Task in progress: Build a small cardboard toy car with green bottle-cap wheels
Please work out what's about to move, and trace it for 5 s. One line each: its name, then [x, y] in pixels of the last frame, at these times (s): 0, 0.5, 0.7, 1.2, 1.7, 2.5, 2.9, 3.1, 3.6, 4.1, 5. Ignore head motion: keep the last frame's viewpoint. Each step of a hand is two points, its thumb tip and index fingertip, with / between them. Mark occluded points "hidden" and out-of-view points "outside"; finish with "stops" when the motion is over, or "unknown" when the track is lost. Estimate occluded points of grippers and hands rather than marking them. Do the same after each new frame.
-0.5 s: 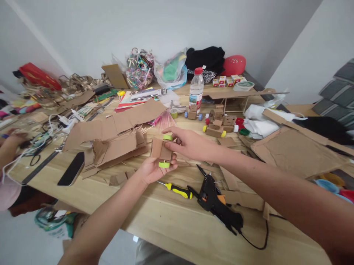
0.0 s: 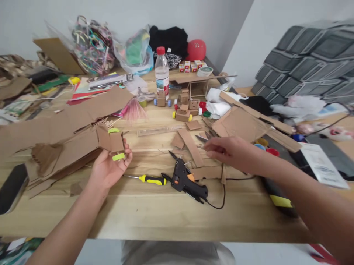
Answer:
black scissors: [215, 145] [215, 145] [217, 149] [201, 159] [178, 173] [146, 156] [151, 149] [158, 134] [156, 130] [148, 129] [149, 125]
rectangular cardboard panel: [105, 138] [102, 141] [96, 142] [113, 150] [120, 138] [121, 154] [121, 150] [127, 146] [127, 141] [129, 139] [130, 139]
cardboard axle assembly with green bottle-cap wheels: [116, 144] [113, 144] [108, 147] [123, 153] [125, 152] [109, 150] [108, 154] [110, 157] [112, 153] [123, 153] [135, 153]
left hand: [114, 141]/[119, 135] [108, 141]/[117, 135] [105, 143]/[113, 138] [119, 151]/[126, 149] [119, 144]/[120, 146] [106, 158]/[123, 148] [112, 157]/[120, 151] [118, 157]/[112, 145] [120, 153]/[110, 143] unknown
right hand: [204, 150]/[203, 152] [211, 163]/[215, 173] [223, 147]/[226, 153] unknown

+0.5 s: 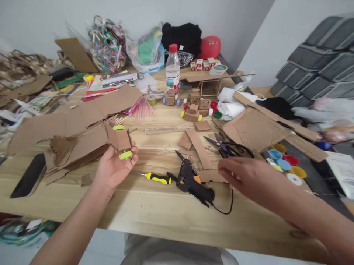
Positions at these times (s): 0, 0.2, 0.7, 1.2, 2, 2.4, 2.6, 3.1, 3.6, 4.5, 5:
black scissors: [228, 149] [228, 152] [208, 163] [178, 179] [138, 156] [146, 149] [154, 135] [153, 131] [150, 128] [151, 124] [157, 122]
rectangular cardboard panel: [113, 137] [107, 138] [123, 146] [130, 135] [130, 151] [131, 147] [136, 143] [136, 138] [138, 137] [139, 136] [140, 131]
cardboard axle assembly with green bottle-cap wheels: [122, 141] [118, 142] [132, 150] [133, 149] [119, 146] [118, 149] [120, 152] [122, 149] [132, 150] [143, 150] [138, 153]
left hand: [118, 137]/[127, 131] [116, 138]/[122, 135] [128, 147]/[135, 145] [128, 141]/[129, 143] [116, 153]/[132, 145] [122, 153]/[129, 147] [127, 153]/[122, 141] [130, 149]/[120, 139] unknown
right hand: [221, 166]/[224, 178] [235, 151]/[238, 158] unknown

